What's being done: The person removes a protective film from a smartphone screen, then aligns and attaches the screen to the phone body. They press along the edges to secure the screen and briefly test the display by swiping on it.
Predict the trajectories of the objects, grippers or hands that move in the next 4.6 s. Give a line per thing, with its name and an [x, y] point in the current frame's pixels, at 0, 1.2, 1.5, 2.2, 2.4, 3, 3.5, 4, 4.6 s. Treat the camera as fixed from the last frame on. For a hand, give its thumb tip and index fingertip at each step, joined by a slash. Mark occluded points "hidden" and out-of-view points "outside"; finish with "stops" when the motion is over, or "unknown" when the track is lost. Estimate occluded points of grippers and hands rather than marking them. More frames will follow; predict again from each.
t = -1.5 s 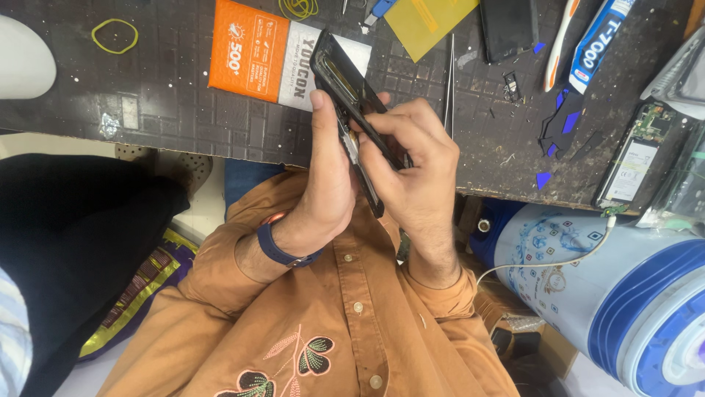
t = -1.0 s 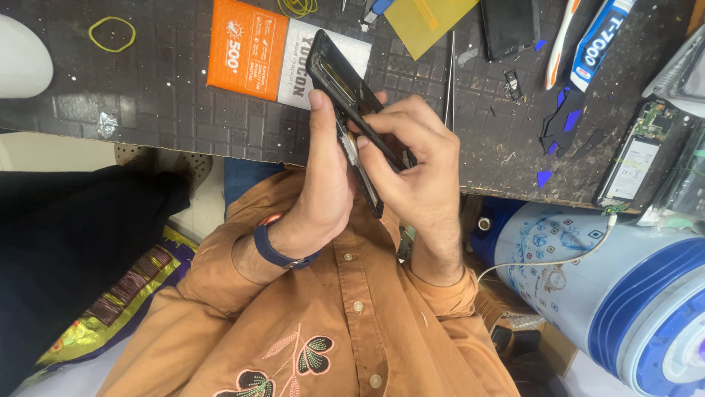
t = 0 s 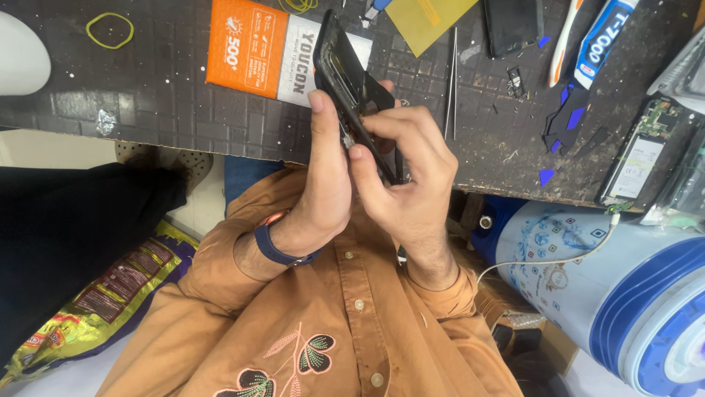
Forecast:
black phone body: [357, 97] [376, 87] [386, 76] [394, 76] [393, 76] [395, 72] [392, 72] [393, 72] [399, 73]
phone screen with printed film: [345, 135] [367, 124] [379, 131] [383, 131] stops
left hand: [309, 101]/[380, 85] [346, 105]/[374, 88] [364, 94]/[375, 82] [370, 92]/[380, 85] [369, 91]/[378, 80] stops
right hand: [359, 146]/[369, 122] [388, 114]/[403, 113] [395, 98]/[413, 97] [411, 93]/[420, 95] [412, 93]/[421, 94] [412, 87]/[423, 89] [409, 87]/[419, 91] [412, 88]/[422, 92] [418, 90]/[427, 94]

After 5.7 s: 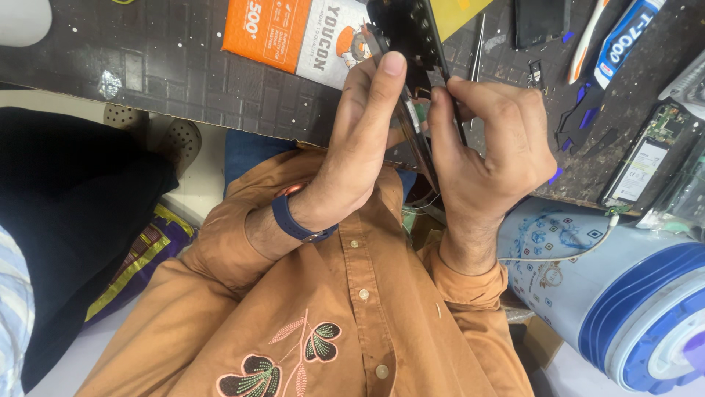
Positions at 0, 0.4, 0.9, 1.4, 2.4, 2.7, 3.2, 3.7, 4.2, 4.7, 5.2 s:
black phone body: [427, 63] [417, 75] [407, 84] [398, 86] [392, 79] [392, 85] [401, 91] [402, 99] [414, 116] [414, 127] [419, 123]
phone screen with printed film: [404, 112] [399, 113] [374, 112] [366, 108] [356, 92] [353, 96] hidden hidden hidden hidden hidden
left hand: [386, 63]/[410, 57] [372, 66]/[412, 70] [337, 70]/[409, 47] [339, 68]/[409, 50] [330, 57]/[418, 47] [329, 59]/[424, 43] [330, 44]/[438, 20] [367, 52]/[405, 6] [388, 60]/[437, 64] [395, 76]/[429, 51] [393, 69]/[433, 59]
right hand: [440, 86]/[458, 83] [426, 97]/[447, 97] [403, 122]/[437, 107] [387, 131]/[439, 87] [367, 146]/[399, 99] [372, 166]/[455, 88] [376, 168]/[450, 91] [360, 185]/[450, 104] [472, 23]/[459, 24] [476, 36]/[452, 50] [487, 31]/[457, 47]

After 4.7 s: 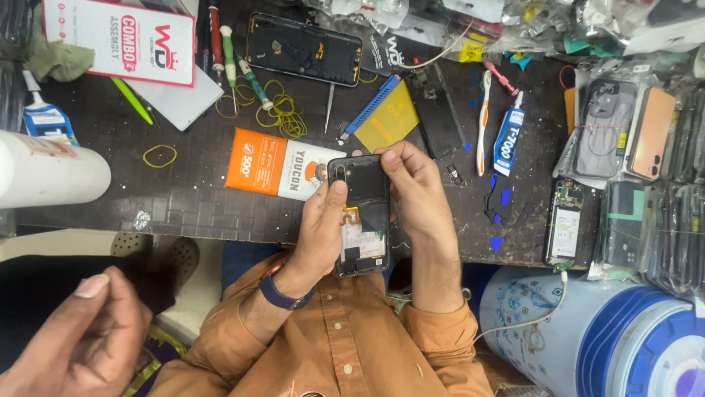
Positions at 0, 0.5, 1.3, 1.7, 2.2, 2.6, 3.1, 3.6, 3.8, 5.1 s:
black phone body: [361, 214] [363, 211] [322, 178] [312, 175] [313, 179] [305, 177] [305, 179] [288, 174] [284, 174] hidden
phone screen with printed film: hidden hidden hidden [309, 182] [313, 184] [304, 181] [306, 183] [288, 180] [283, 178] [330, 159]
left hand: [338, 184]/[360, 164] [337, 180]/[365, 169] [304, 177]/[310, 148] [284, 187]/[224, 145] [300, 186]/[297, 172] [294, 185]/[290, 169] [301, 184]/[300, 171] [266, 182]/[263, 163] [265, 181]/[265, 167] [307, 156]/[319, 128]
right hand: [388, 152]/[377, 161] [391, 149]/[377, 160] [355, 227]/[344, 203] [349, 197]/[341, 178] [334, 189]/[322, 172] [315, 185]/[315, 169] [315, 185]/[316, 174] [315, 183]/[313, 171] [304, 182]/[299, 169] [353, 171]/[373, 152]

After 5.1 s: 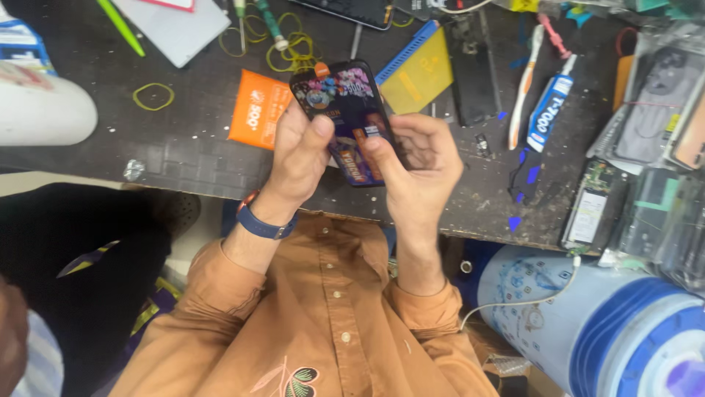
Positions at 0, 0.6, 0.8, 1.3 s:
phone screen with printed film: [347, 124] [361, 128] [355, 130] [355, 129]
left hand: [322, 118]/[338, 85] [299, 89]/[383, 90] [307, 86]/[380, 93] [305, 88]/[376, 91]
right hand: [372, 139]/[396, 119] [386, 141]/[398, 128] [384, 142]/[393, 129] [394, 146]/[394, 128]

